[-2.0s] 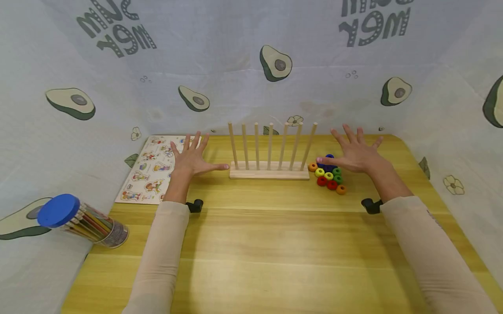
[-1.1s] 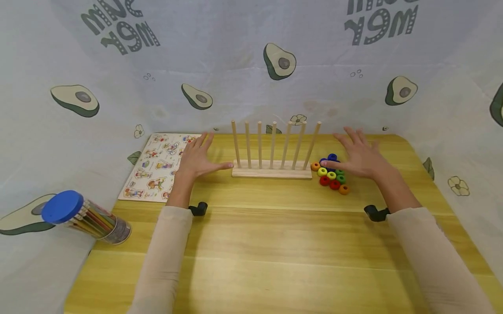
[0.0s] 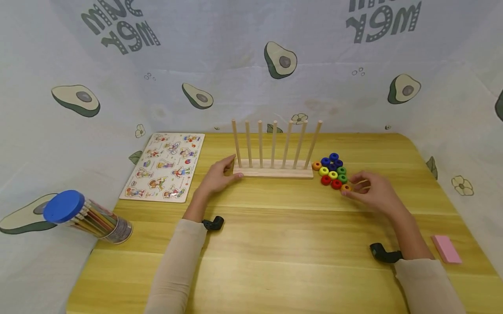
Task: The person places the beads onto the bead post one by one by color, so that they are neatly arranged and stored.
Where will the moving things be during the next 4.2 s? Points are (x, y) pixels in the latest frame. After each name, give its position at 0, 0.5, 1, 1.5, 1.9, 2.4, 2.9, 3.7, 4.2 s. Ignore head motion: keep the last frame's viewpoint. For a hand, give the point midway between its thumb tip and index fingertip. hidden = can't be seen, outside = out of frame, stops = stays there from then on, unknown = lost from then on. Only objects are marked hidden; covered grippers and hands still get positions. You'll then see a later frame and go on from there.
orange wooden bead: (346, 188) (346, 189) (348, 184) (334, 157) (297, 131) (256, 119) (234, 117) (240, 165) (240, 165)
right hand: (356, 188) (357, 191) (358, 186) (344, 158) (307, 134) (265, 120) (242, 117) (246, 119) (288, 120)

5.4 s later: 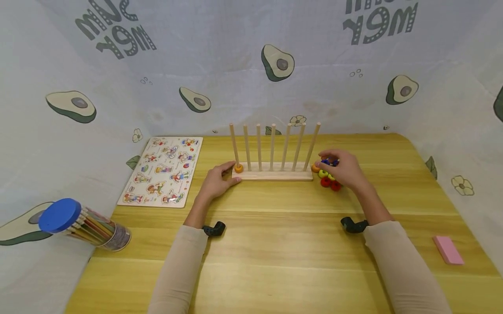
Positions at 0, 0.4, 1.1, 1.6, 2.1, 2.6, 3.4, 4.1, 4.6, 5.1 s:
orange wooden bead: (315, 168) (315, 168) (316, 167) (322, 159) (338, 132) (303, 124) (241, 122) (231, 125) (238, 164) (238, 164)
right hand: (328, 160) (328, 162) (327, 167) (332, 159) (346, 132) (311, 124) (248, 122) (237, 126) (240, 128) (288, 118)

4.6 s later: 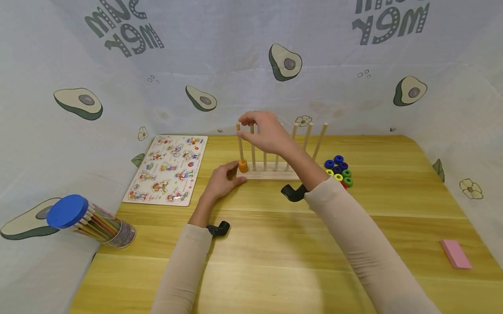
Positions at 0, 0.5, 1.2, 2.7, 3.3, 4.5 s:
red wooden bead: (344, 185) (344, 185) (344, 185) (342, 187) (343, 183) (319, 131)
right hand: (247, 128) (296, 118) (364, 153) (352, 189) (354, 186) (327, 132)

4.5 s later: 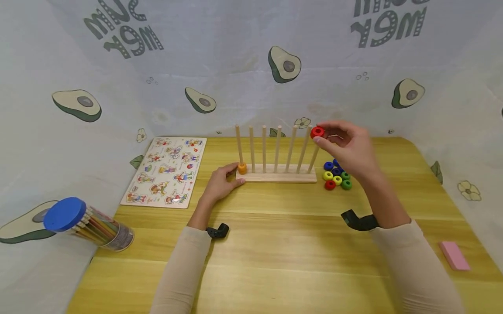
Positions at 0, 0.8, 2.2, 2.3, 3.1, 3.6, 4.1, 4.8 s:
red wooden bead: (317, 133) (260, 122) (253, 170) stops
right hand: (326, 134) (268, 122) (260, 127) (263, 127) (329, 139) (346, 167) (345, 181) (341, 185)

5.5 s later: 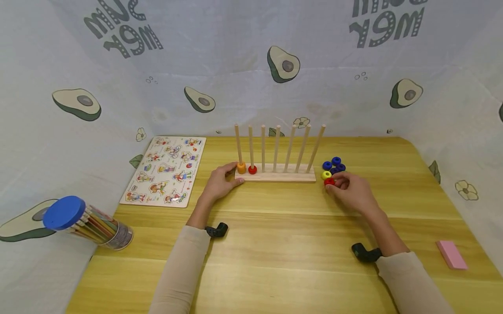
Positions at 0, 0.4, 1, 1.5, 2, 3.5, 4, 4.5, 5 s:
red wooden bead: (329, 182) (334, 165) (313, 143) (281, 126) (263, 123) (252, 165) stops
right hand: (340, 184) (344, 166) (323, 145) (290, 128) (272, 123) (265, 126) (301, 123) (350, 138) (363, 167)

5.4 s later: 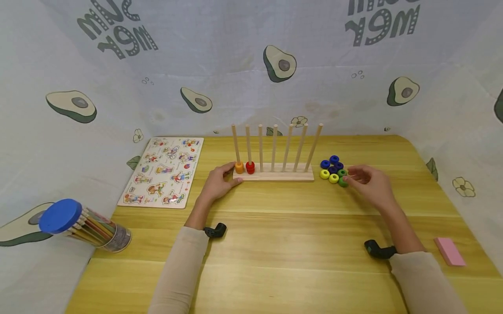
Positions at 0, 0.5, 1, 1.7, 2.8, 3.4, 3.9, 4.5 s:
green wooden bead: (343, 182) (343, 181) (343, 182) (352, 162) (271, 123) (260, 122) (260, 132) (261, 169)
right hand: (358, 174) (356, 179) (354, 182) (363, 161) (280, 122) (269, 122) (270, 126) (289, 123)

